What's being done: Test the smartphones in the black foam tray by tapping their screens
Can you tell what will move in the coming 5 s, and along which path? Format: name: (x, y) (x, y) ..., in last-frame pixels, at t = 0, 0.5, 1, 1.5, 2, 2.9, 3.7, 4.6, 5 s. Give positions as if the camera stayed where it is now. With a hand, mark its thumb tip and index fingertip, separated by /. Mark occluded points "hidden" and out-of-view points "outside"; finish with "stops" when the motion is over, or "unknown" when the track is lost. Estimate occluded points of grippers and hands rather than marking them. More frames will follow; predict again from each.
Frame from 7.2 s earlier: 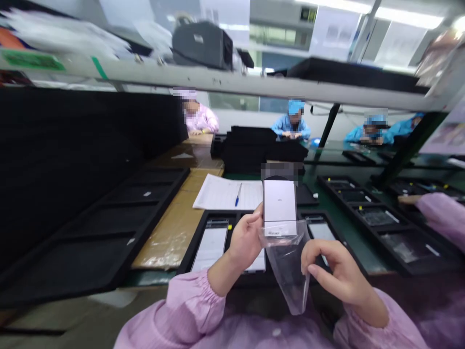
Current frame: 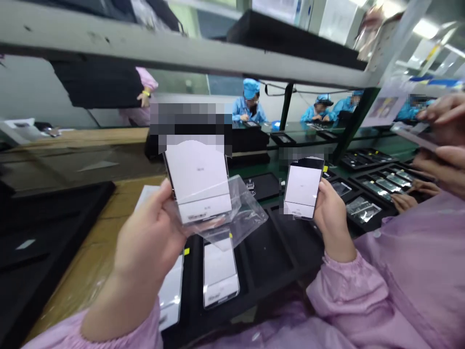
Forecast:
smartphone with clear plastic sleeve: (198, 170) (190, 124) (217, 136) (217, 144) (214, 149) (215, 150) (213, 149) (206, 147) (203, 146)
smartphone with yellow tag: (303, 186) (277, 117) (272, 130) (263, 138) (254, 146) (258, 148) (260, 156) (255, 153) (252, 146)
left hand: (171, 184)/(191, 166) (156, 133)/(190, 122) (189, 146)/(219, 142) (198, 153)/(218, 148) (199, 156)/(215, 150) (200, 156)/(215, 151) (199, 155)/(214, 151) (191, 153)/(207, 148) (188, 152)/(202, 147)
right hand: (319, 183)/(311, 177) (301, 107)/(294, 98) (289, 125)/(284, 118) (274, 135)/(271, 131) (263, 140)/(260, 138) (267, 140)/(262, 141) (272, 147)/(255, 145) (261, 159)/(256, 146) (265, 157)/(258, 142)

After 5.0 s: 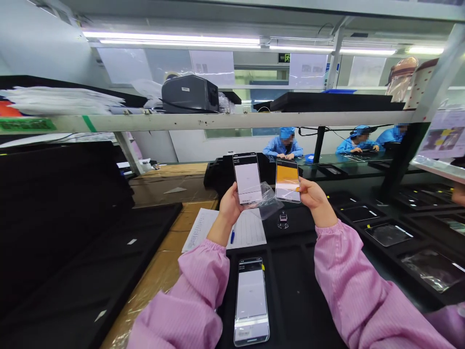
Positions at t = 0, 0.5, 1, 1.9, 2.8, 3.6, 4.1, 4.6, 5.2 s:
smartphone with clear plastic sleeve: (248, 179) (248, 180) (249, 182) (251, 209) (254, 213) (243, 202) (268, 209) (284, 208) (288, 202)
smartphone with yellow tag: (287, 180) (286, 184) (282, 188) (276, 216) (281, 216) (292, 222) (296, 265) (293, 284) (294, 286)
left hand: (237, 184)/(247, 180) (238, 184)/(248, 181) (238, 184)/(251, 182) (265, 231)/(261, 212) (266, 234)/(261, 217) (244, 212)/(246, 201) (260, 215)/(265, 208) (271, 219)/(282, 210) (273, 206)/(291, 202)
right hand: (299, 191)/(293, 177) (299, 190)/(295, 181) (289, 184)/(285, 181) (284, 228)/(278, 206) (288, 226)/(281, 206) (301, 221)/(299, 216) (402, 215)/(364, 211) (290, 251)/(285, 257) (300, 238)/(286, 214)

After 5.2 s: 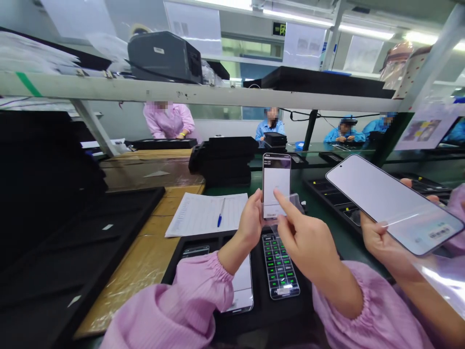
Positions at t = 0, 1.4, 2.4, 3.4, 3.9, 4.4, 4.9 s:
smartphone with clear plastic sleeve: (276, 186) (274, 183) (268, 169) (266, 169) (265, 169) (258, 164) (241, 152)
left hand: (261, 189)/(279, 186) (255, 187)/(273, 182) (249, 173)/(267, 167) (248, 173)/(265, 168) (247, 173)/(266, 168) (239, 168)/(258, 163) (222, 161)/(243, 151)
right hand: (287, 220)/(274, 196) (300, 206)/(289, 193) (274, 164)/(281, 138) (286, 163)/(272, 157) (285, 165)/(276, 147) (283, 175)/(268, 167) (243, 209)/(232, 193)

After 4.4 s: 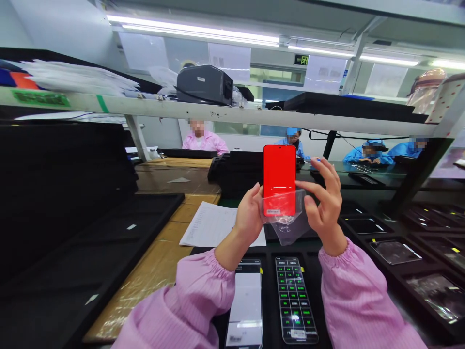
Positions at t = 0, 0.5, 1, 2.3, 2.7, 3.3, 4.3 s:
smartphone with clear plastic sleeve: (280, 181) (264, 169) (266, 170) (269, 172) (277, 177) (273, 178) (276, 195)
left hand: (260, 184)/(279, 180) (246, 176)/(267, 168) (248, 178)/(270, 172) (249, 178)/(272, 174) (257, 183)/(277, 177) (255, 181)/(272, 178) (264, 195)/(276, 194)
right hand: (307, 196)/(292, 186) (262, 227)/(253, 210) (264, 229)/(254, 212) (277, 226)/(265, 214) (301, 193)/(298, 174) (291, 209)/(299, 212) (297, 220)/(292, 228)

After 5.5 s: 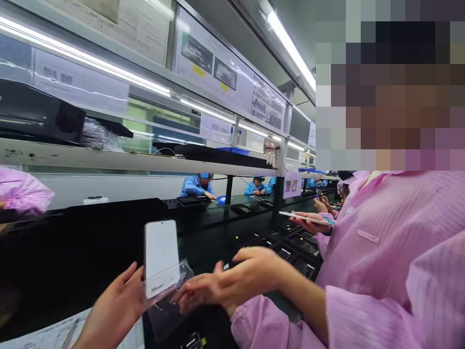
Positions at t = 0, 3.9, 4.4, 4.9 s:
right hand: (220, 276)/(221, 284) outside outside outside

